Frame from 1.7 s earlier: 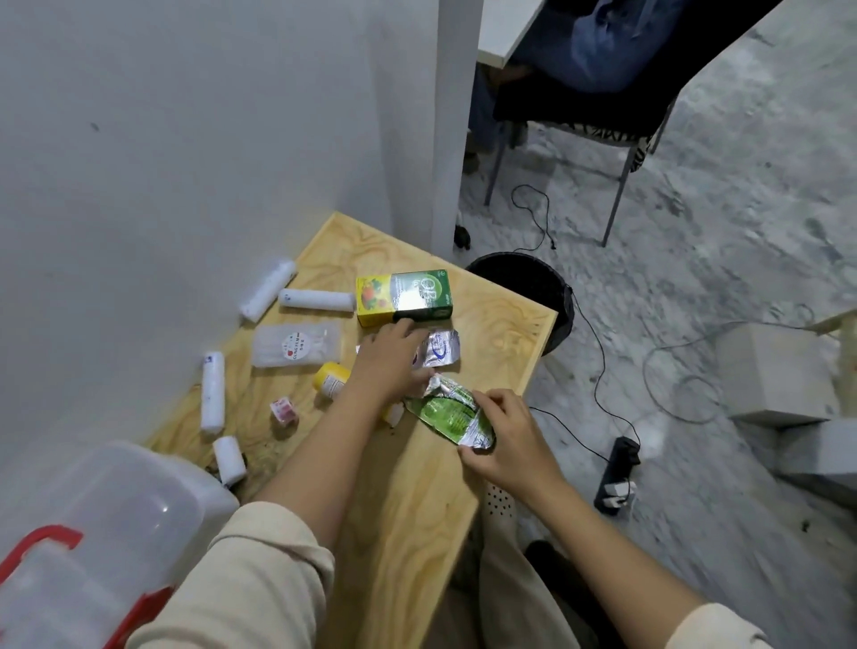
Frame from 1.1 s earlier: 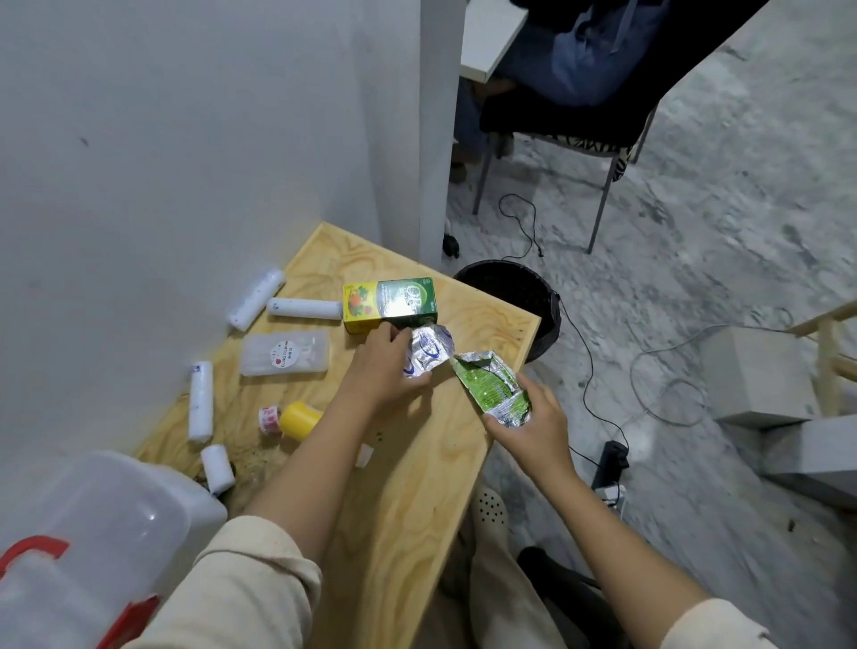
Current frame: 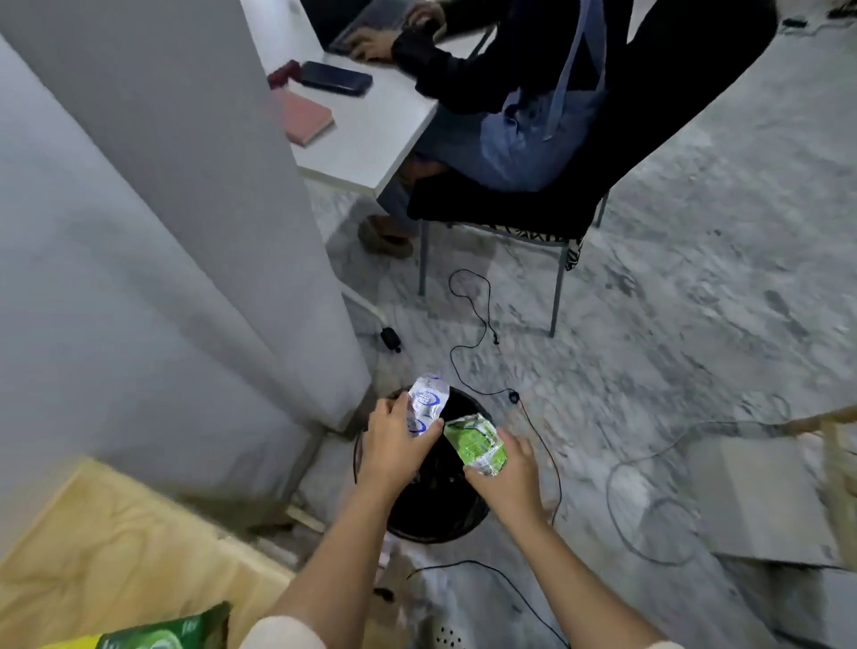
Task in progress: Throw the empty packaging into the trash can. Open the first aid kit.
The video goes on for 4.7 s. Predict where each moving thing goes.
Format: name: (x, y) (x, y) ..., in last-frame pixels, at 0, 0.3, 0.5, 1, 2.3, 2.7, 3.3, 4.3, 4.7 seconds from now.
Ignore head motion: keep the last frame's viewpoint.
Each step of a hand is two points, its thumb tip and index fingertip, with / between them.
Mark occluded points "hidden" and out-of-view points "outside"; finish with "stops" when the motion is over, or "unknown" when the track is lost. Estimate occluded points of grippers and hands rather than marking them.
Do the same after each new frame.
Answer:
green foil packet: (475, 443) (460, 432) hidden hidden hidden hidden hidden hidden hidden
silver and blue foil packet: (427, 403) (423, 424) (428, 454) (428, 454) hidden hidden hidden hidden hidden
left hand: (439, 419)/(411, 398) (441, 418)/(409, 406) (435, 414)/(403, 400) (326, 434)/(288, 401) unknown
right hand: (467, 472)/(492, 431) (456, 452)/(489, 415) (460, 446)/(488, 414) (400, 439)/(424, 396) unknown

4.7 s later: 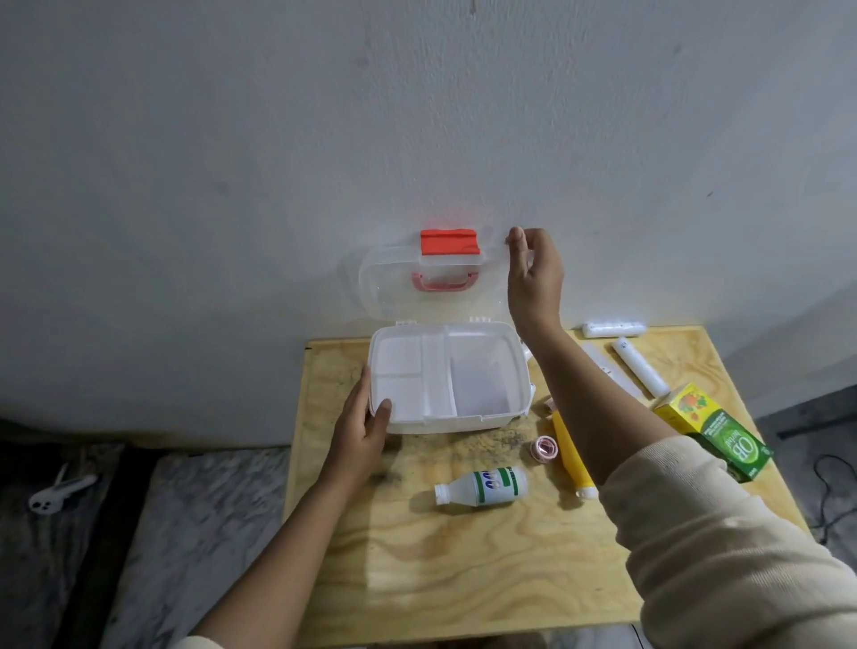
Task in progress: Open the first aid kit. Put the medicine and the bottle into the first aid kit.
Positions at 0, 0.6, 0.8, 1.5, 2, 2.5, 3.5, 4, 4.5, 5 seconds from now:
clear first aid kit with red handle: (450, 371) (435, 404) (435, 406) (441, 404) (434, 400) (439, 406) (435, 401) stops
green and yellow medicine box: (714, 430) (714, 430) (714, 430) (714, 430) (680, 434) (519, 381) (454, 394) (454, 396) (463, 408) (463, 408)
left hand: (389, 400)/(366, 366) (361, 431)/(349, 392) (377, 428)/(350, 386) (433, 455)/(365, 376) (419, 450)/(354, 379) (433, 456)/(364, 385) (429, 456)/(354, 355) stops
right hand: (516, 233)/(504, 244) (514, 269)/(507, 259) (517, 263)/(517, 256) (658, 383)/(666, 363) (676, 464)/(714, 441) (528, 410)/(538, 352) (453, 413)/(451, 360) (466, 403)/(460, 383) (568, 375)/(570, 356) (585, 399)/(610, 406)

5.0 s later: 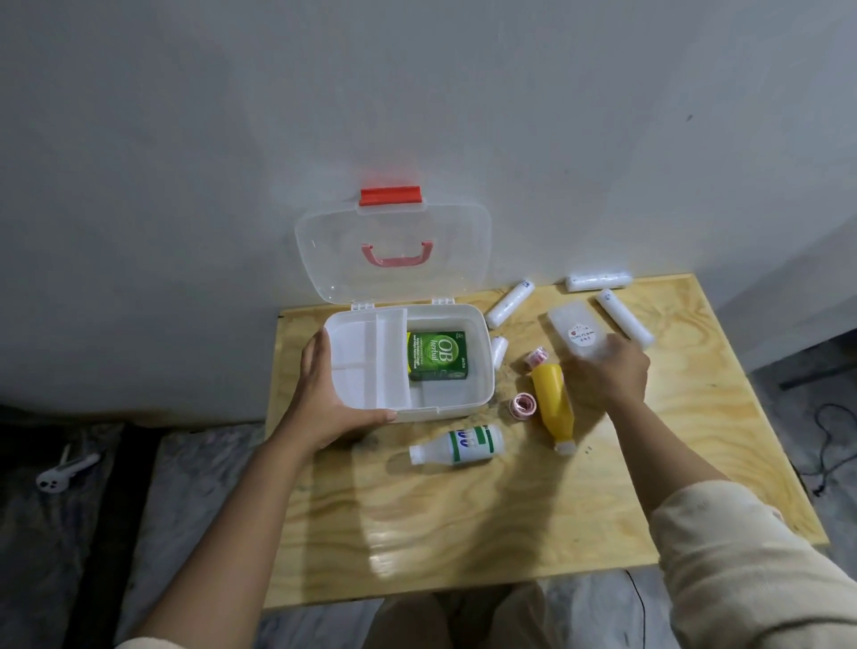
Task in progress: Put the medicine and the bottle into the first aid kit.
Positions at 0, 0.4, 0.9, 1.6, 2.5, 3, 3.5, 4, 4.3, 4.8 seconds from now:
clear flat bottle: (581, 335) (485, 341) (429, 349) stops
yellow bottle with white cap: (553, 404) (553, 404) (553, 404) (553, 404) (565, 402) (497, 351) (420, 380) stops
left hand: (395, 415)/(321, 322) (397, 412)/(318, 322) (398, 417)/(331, 321) (398, 417)/(337, 322) (394, 411)/(328, 324) (394, 410)/(327, 326) (399, 416)/(342, 334) (397, 410)/(327, 329) stops
right hand: (564, 353)/(590, 360) (494, 376)/(510, 321) (443, 369)/(437, 324) (429, 362)/(430, 324) (578, 431)/(585, 434) (530, 357)/(540, 342) (422, 375)/(418, 350) (413, 436)/(412, 428) (419, 467)/(412, 439) (437, 459)/(450, 427)

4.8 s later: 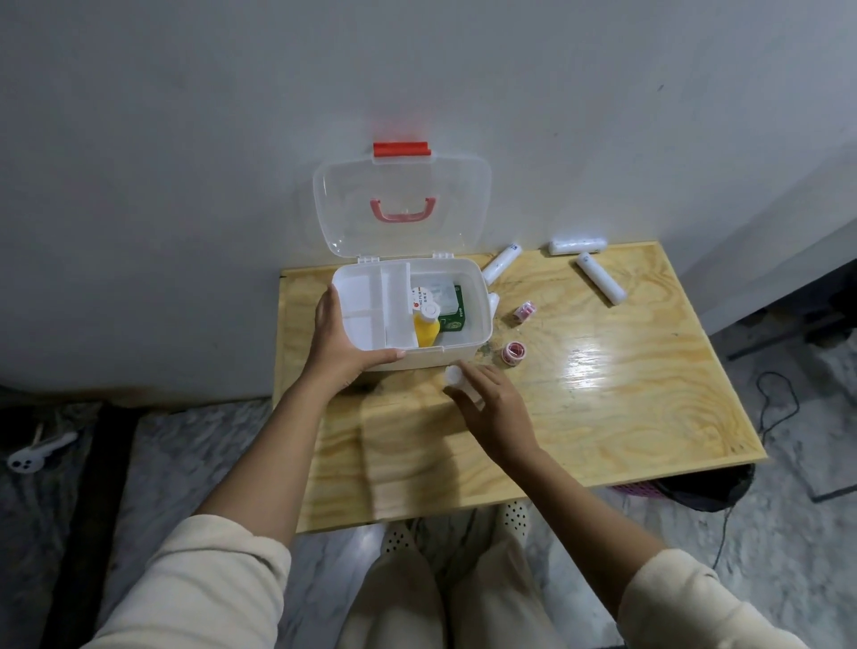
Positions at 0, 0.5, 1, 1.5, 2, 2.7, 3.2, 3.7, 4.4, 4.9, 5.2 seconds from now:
white bottle with green label: (463, 383) (474, 295) (460, 329) stops
long white bandage roll: (601, 277) (601, 277) (601, 277) (601, 277) (601, 277) (561, 283) (493, 280) (510, 276) (478, 262) (454, 282) (458, 277)
long white bandage roll: (501, 262) (501, 262) (501, 262) (501, 262) (501, 262) (501, 262) (501, 262) (511, 263) (482, 243) (454, 265) (459, 261)
left hand: (404, 350)/(338, 279) (411, 356)/(356, 285) (402, 355)/(337, 281) (403, 354)/(346, 282) (409, 353)/(343, 289) (411, 351)/(351, 282) (411, 351)/(337, 282) (414, 347)/(351, 280) (407, 353)/(344, 283) (407, 351)/(351, 282) (404, 351)/(353, 283)
right hand: (444, 389)/(454, 364) (473, 280)/(476, 268) (453, 331)/(454, 310) (452, 327)/(447, 302) (483, 302)/(477, 294) (568, 289)/(563, 277) (498, 284)/(483, 273) (512, 279)/(510, 254) (465, 278)/(474, 244) (456, 292)/(453, 261) (454, 289)/(457, 261)

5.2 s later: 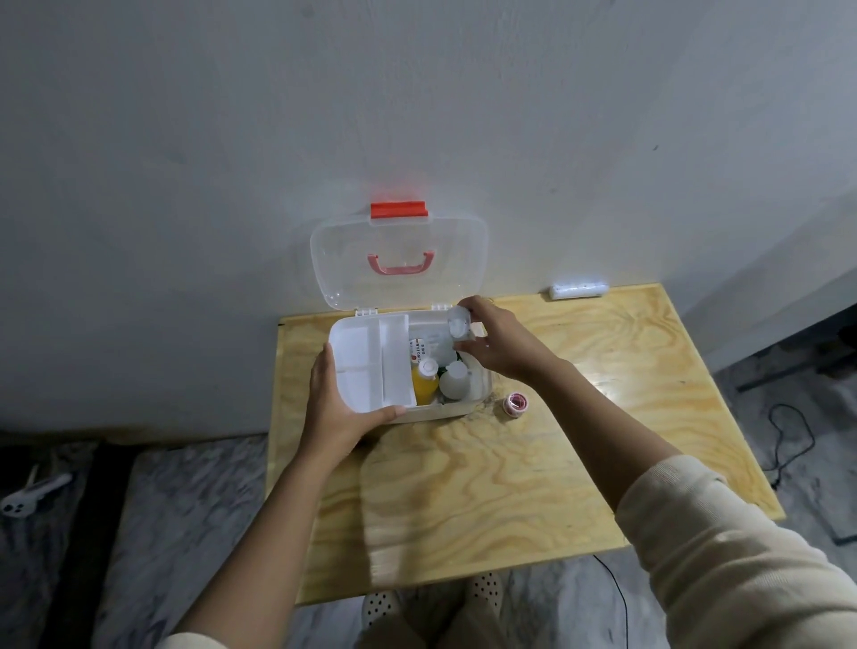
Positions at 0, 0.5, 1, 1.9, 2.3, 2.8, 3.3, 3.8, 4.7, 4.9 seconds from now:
long white bandage roll: (578, 289) (578, 289) (578, 289) (578, 289) (578, 289) (578, 289) (578, 289) (549, 314) (505, 361) (504, 358)
left hand: (403, 408)/(351, 337) (404, 408)/(349, 336) (404, 406)/(346, 334) (404, 407)/(347, 336) (405, 407)/(347, 336) (409, 408)/(347, 335) (404, 409)/(337, 347) (408, 411)/(340, 337) stops
right hand: (454, 343)/(457, 314) (456, 345)/(460, 314) (454, 351)/(461, 318) (460, 349)/(461, 319) (460, 350)/(462, 320) (501, 314)/(501, 305) (568, 309)/(564, 286) (555, 317)/(549, 309) (490, 369)/(482, 341) (493, 363)/(485, 334)

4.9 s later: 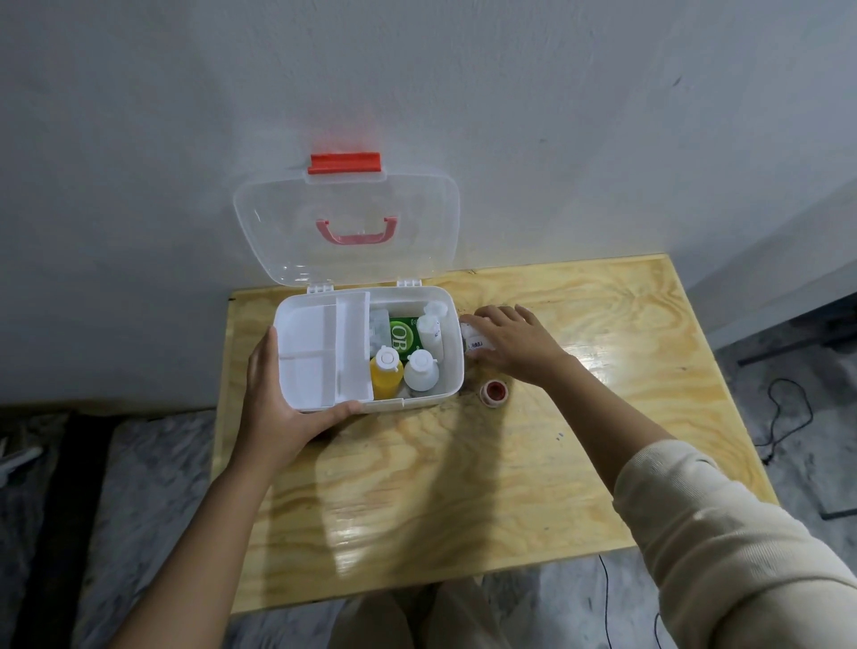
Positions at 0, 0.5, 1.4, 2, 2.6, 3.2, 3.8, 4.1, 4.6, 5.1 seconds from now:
long white bandage roll: (482, 341) (479, 316) (307, 315) (315, 324) (319, 319) (318, 333) stops
short white bandage roll: (469, 335) (469, 313) (317, 326) (329, 335) (336, 327) (314, 357) (314, 371) (306, 368) (291, 372) (297, 379)
left hand: (363, 405)/(286, 319) (362, 402)/(287, 325) (331, 408)/(289, 324) (329, 404)/(281, 323) (327, 402)/(286, 325) (328, 405)/(285, 325) (326, 407)/(281, 325) (319, 408)/(281, 324) (322, 410)/(287, 321) (332, 409)/(279, 324)
right hand: (470, 346)/(463, 312) (469, 322)/(470, 297) (305, 322)/(347, 286) (323, 333)/(340, 319) (327, 321)/(345, 315) (290, 360)/(305, 346) (299, 379)/(303, 356) (289, 370)/(299, 351) (290, 356)/(291, 335) (487, 383)/(514, 356)

